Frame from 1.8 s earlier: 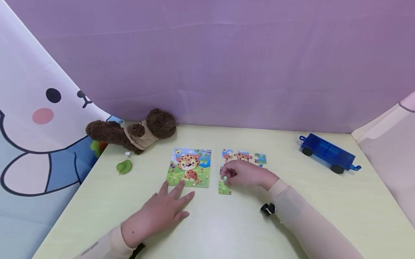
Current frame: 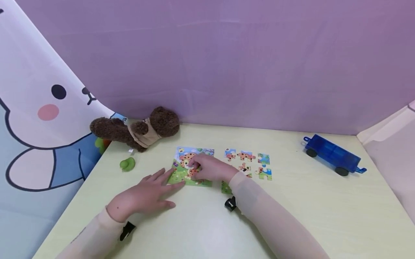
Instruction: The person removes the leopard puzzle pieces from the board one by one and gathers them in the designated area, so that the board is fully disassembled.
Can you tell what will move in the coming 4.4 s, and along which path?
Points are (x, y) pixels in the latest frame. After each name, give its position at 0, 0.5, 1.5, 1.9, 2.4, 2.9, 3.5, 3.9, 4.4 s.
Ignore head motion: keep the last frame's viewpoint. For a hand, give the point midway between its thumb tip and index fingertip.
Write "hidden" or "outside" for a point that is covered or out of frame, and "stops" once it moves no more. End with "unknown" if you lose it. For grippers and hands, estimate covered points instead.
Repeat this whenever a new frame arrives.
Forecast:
leopard body puzzle piece: (193, 178) (193, 178) (192, 177) (193, 177) (192, 175) (192, 174) (191, 170) (191, 168) (207, 164)
right hand: (189, 173) (188, 175) (188, 176) (188, 175) (186, 174) (186, 172) (187, 165) (188, 163) (201, 161)

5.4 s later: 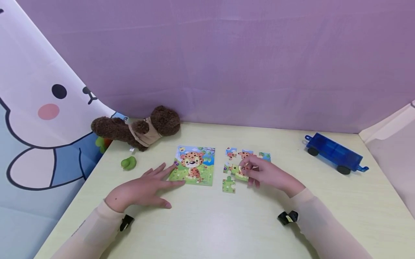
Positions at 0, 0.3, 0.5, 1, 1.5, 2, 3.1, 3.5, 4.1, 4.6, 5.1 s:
leopard body puzzle piece: (241, 173) (246, 181) (247, 184) (248, 189) (247, 188) (248, 188) (246, 187) (246, 187) (246, 187) (246, 187) hidden
right hand: (241, 171) (245, 179) (246, 181) (246, 186) (245, 185) (246, 183) (246, 180) (236, 167) (208, 164) (201, 169) (200, 174)

